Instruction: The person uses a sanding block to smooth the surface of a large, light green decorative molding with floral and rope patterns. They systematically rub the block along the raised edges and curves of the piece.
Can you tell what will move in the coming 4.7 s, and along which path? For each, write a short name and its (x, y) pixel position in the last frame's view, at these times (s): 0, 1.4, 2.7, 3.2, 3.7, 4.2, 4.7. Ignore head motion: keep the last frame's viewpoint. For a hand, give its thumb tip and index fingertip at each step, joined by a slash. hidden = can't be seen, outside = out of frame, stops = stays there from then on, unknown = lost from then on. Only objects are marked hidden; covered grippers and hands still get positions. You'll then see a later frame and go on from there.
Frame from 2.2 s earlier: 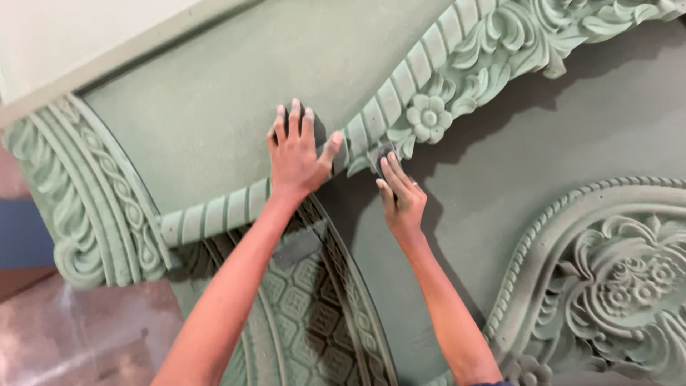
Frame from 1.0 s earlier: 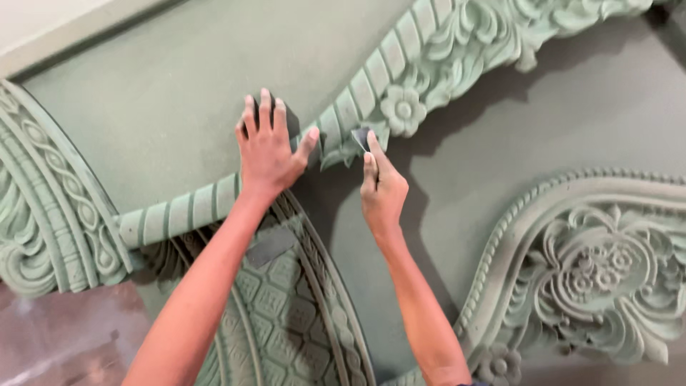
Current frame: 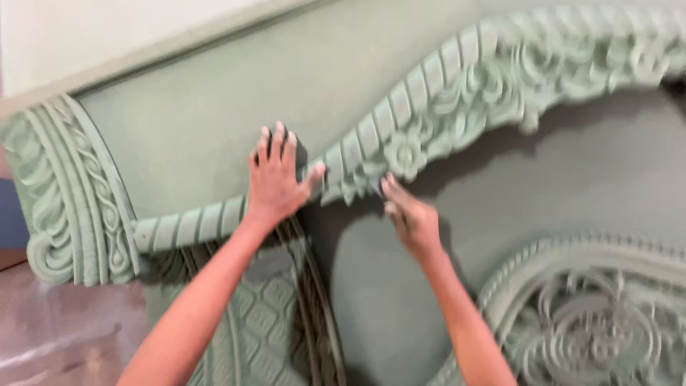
folded dark gray sandpaper piece: (383, 186) (367, 186) (342, 192) (351, 188) (337, 198) (307, 211) (336, 191)
dark sandpaper pad: (284, 148) (283, 162) (287, 160) (282, 155) (283, 158) (282, 157) (276, 148)
left hand: (323, 168)/(290, 133) (321, 178)/(288, 144) (318, 174)/(289, 142) (306, 168)/(288, 143) (302, 169)/(288, 145) (294, 161)/(287, 144) (289, 156)/(284, 140)
right hand: (386, 200)/(385, 180) (352, 198)/(367, 175) (335, 206)/(341, 182) (354, 197)/(357, 178) (331, 215)/(334, 194) (311, 233)/(312, 206) (347, 226)/(336, 193)

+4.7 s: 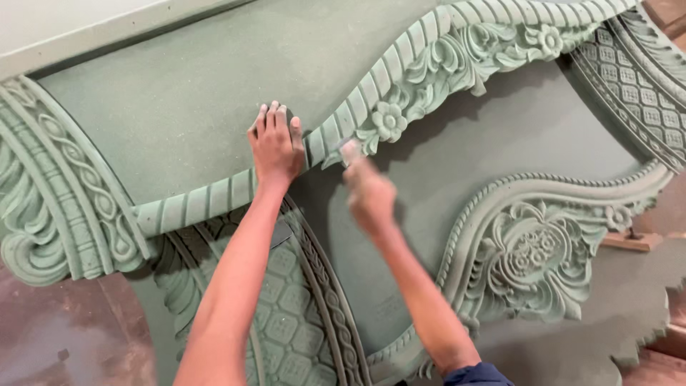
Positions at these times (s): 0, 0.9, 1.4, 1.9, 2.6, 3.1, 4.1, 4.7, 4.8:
folded dark gray sandpaper piece: (348, 149) (399, 123) (403, 134) (393, 123) (396, 136) (400, 113) (397, 119) (383, 120) (382, 124)
dark sandpaper pad: (279, 119) (282, 125) (274, 127) (273, 125) (275, 127) (275, 126) (278, 130) stops
right hand: (360, 179)/(350, 150) (407, 159)/(392, 117) (411, 162)/(393, 124) (412, 161)/(391, 124) (396, 139)/(389, 127) (392, 120)/(407, 118) (392, 128)/(399, 119) (378, 127)/(385, 120) (379, 127)/(387, 121)

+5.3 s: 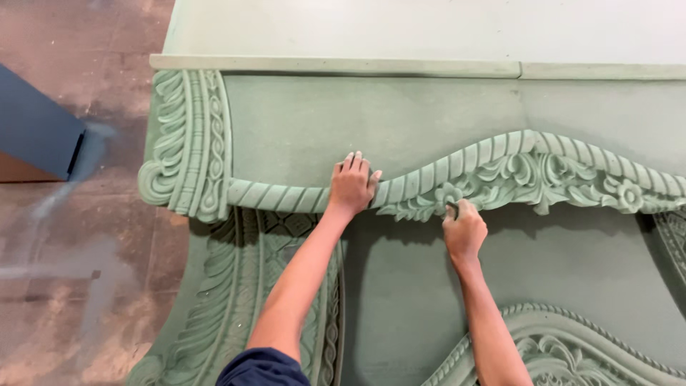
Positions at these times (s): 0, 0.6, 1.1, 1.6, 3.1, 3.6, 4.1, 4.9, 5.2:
folded dark gray sandpaper piece: (452, 209) (507, 215) (528, 199) (494, 215) (503, 181) (526, 168) (525, 190) (562, 154) (560, 154)
dark sandpaper pad: (357, 168) (443, 204) (458, 202) (459, 204) (450, 200) (452, 202) (453, 204) stops
left hand: (380, 178)/(366, 166) (451, 225)/(457, 203) (465, 224)/(474, 205) (464, 223)/(471, 204) (455, 221)/(463, 205) (457, 221)/(465, 206) stops
right hand: (449, 209)/(456, 208) (506, 220)/(505, 210) (525, 226)/(522, 197) (480, 229)/(489, 197) (506, 186)/(501, 179) (517, 184)/(514, 166) (531, 194)/(526, 181) (551, 174)/(554, 156) (546, 174)/(549, 156)

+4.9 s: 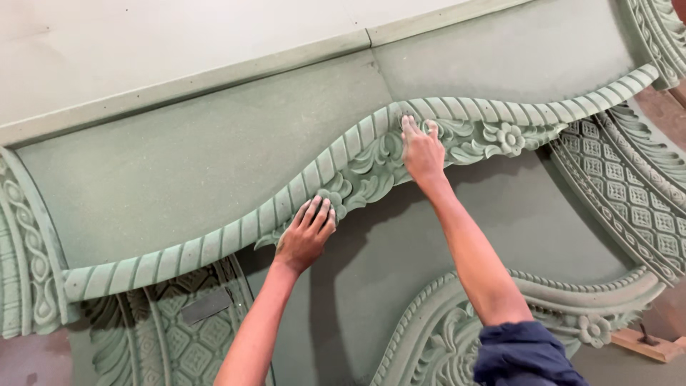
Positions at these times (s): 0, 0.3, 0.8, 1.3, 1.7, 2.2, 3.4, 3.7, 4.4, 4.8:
folded dark gray sandpaper piece: (411, 124) (410, 125) (398, 119) (356, 147) (333, 162) (424, 172) (438, 189) (428, 211) (455, 165) (492, 160)
right hand: (408, 148)/(405, 128) (404, 149)/(402, 129) (393, 136)/(392, 115) (376, 153)/(355, 132) (353, 166)/(334, 146) (413, 186)/(412, 165) (421, 204)/(433, 165) (423, 243)/(424, 202) (452, 191)/(436, 161) (487, 190)/(484, 153)

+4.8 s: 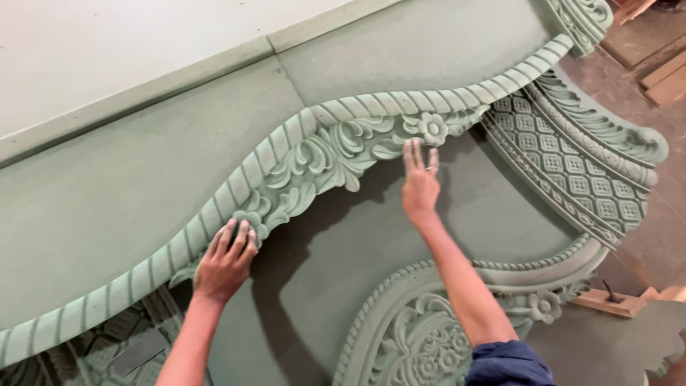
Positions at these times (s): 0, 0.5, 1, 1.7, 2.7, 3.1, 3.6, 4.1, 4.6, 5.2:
folded dark gray sandpaper piece: (417, 151) (445, 143) (438, 141) (398, 172) (299, 230) (337, 220) (366, 302) (360, 297) hidden hidden
dark sandpaper pad: (234, 237) (239, 245) (239, 239) (229, 233) (222, 233) (289, 213) (306, 196) (317, 194) (354, 183) (208, 264)
left hand: (247, 249)/(252, 233) (249, 253)/(252, 238) (250, 249)/(253, 232) (239, 252)/(247, 233) (240, 251)/(238, 233) (315, 229)/(300, 201) (304, 219)/(314, 188) (321, 206)/(328, 182) (364, 216)/(367, 172) (235, 281)/(214, 253)
right hand: (418, 182)/(407, 144) (442, 163)/(437, 123) (437, 160)/(422, 123) (412, 197)/(392, 163) (307, 228)/(297, 217) (345, 201)/(333, 211) (361, 297)/(366, 285) (355, 296)/(362, 284) (374, 154)/(389, 139) (338, 144)/(356, 124)

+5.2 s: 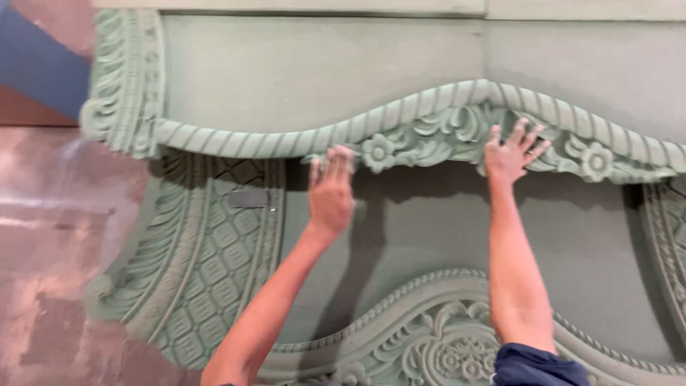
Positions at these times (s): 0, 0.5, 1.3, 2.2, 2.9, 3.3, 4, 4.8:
folded dark gray sandpaper piece: hidden hidden hidden hidden (407, 159) (393, 135) (440, 114) (314, 110)
dark sandpaper pad: (337, 160) (321, 137) (340, 161) (366, 145) (374, 181) (338, 171) (268, 123) (235, 128)
left hand: (346, 186)/(346, 154) (319, 164)/(329, 132) (343, 188)/(347, 158) (365, 173)/(369, 145) (387, 213)/(378, 176) (353, 188)/(347, 162) (292, 137)/(277, 110) (245, 143)/(241, 116)
right hand: (494, 129)/(523, 121) (468, 116)/(506, 121) (473, 113)/(512, 116) (478, 115)/(516, 118) (399, 158)/(401, 161) (384, 144)/(393, 145) (425, 128)/(433, 122) (308, 139)/(312, 119)

